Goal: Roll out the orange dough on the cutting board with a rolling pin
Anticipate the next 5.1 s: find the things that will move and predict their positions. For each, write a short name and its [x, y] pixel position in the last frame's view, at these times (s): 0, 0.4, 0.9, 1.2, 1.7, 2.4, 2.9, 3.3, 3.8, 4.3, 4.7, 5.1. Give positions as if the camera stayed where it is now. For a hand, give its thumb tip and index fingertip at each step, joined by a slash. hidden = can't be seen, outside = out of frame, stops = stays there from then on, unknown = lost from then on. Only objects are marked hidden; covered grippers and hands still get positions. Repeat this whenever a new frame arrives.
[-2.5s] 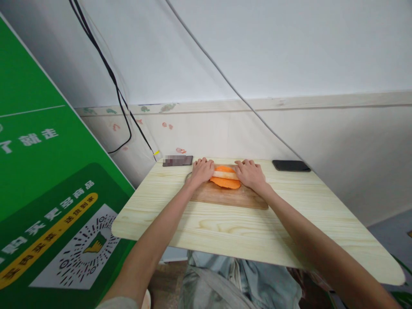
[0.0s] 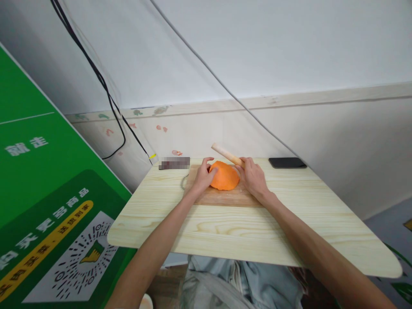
wooden rolling pin: [229, 155] [226, 160] [224, 175] [224, 177] [224, 180] [224, 172] [224, 178] [226, 189] [227, 190] [226, 175] [225, 171] [227, 172]
left hand: [216, 168]/[215, 160] [211, 167]/[216, 169] [206, 163]/[210, 161] [207, 167]/[211, 164] [210, 174]/[211, 171] [208, 162]/[208, 156] [209, 170]/[212, 165] [209, 183]/[209, 172] [209, 185]/[209, 173] [211, 166]/[210, 160] [209, 161]/[210, 162] [209, 162]/[211, 162]
right hand: [239, 165]/[239, 159] [235, 167]/[235, 162] [228, 176]/[227, 173] [234, 169]/[232, 171] [237, 176]/[239, 168] [234, 162]/[237, 163] [238, 171]/[239, 172] [240, 191]/[242, 177] [238, 196]/[241, 178] [236, 167]/[236, 168] [237, 159]/[239, 163] [239, 167]/[239, 167]

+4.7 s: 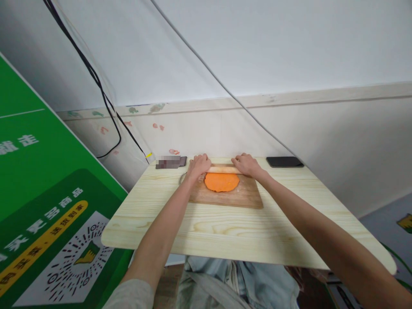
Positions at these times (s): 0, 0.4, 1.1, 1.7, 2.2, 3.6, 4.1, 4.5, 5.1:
wooden rolling pin: [223, 170] [224, 170] [224, 170] [223, 172] [225, 170] [222, 172] [217, 180] [221, 175] [223, 172]
right hand: [234, 158]/[236, 161] [237, 165]/[237, 166] [236, 165]/[235, 165] [236, 170]/[240, 164] [238, 163]/[241, 157] [236, 173]/[238, 168] [224, 197]/[231, 177] [228, 185]/[233, 172] [236, 165]/[236, 166]

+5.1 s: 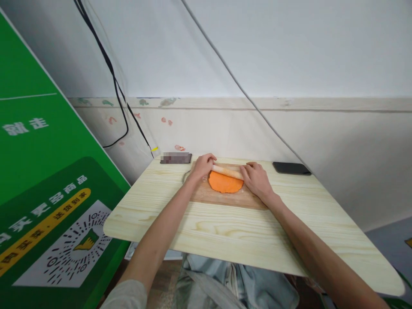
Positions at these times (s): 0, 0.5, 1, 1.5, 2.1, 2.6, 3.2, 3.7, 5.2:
wooden rolling pin: [227, 173] [226, 175] [225, 176] [226, 174] [227, 174] [227, 176] [228, 185] [226, 183] [223, 177]
left hand: [210, 160]/[216, 160] [212, 166]/[213, 166] [211, 172]/[209, 167] [210, 169]/[211, 167] [211, 167]/[210, 166] [212, 176]/[212, 171] [218, 196]/[218, 181] [215, 189]/[215, 174] [208, 172]/[209, 171]
right hand: [242, 166]/[241, 168] [242, 169]/[239, 168] [242, 169]/[239, 171] [242, 169]/[239, 172] [247, 169]/[242, 163] [247, 169]/[242, 164] [249, 174]/[238, 167] [245, 173]/[237, 164] [235, 166]/[233, 165]

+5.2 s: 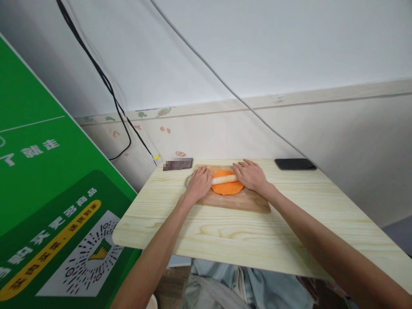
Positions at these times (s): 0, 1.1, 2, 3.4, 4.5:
right hand: [235, 167]/[233, 166] [231, 165]/[230, 165] [235, 170]/[235, 165] [237, 184]/[239, 171] [243, 180]/[240, 174]

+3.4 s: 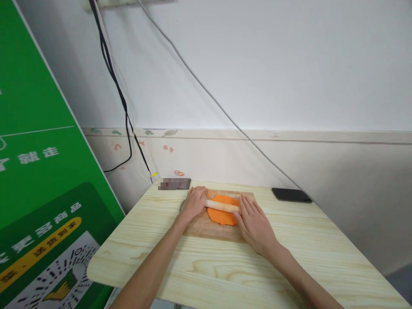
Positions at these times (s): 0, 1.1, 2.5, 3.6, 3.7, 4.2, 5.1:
left hand: [201, 192]/[207, 191] [201, 202]/[206, 195] [207, 195]/[206, 187] [207, 190]/[209, 189] [207, 187]/[208, 188] [207, 189]/[210, 191] [208, 190]/[211, 192]
right hand: [235, 211]/[236, 197] [241, 207]/[237, 200] [239, 200]/[237, 196] [234, 191]/[235, 195] [234, 189]/[235, 195] [237, 194]/[236, 198] [239, 194]/[238, 199]

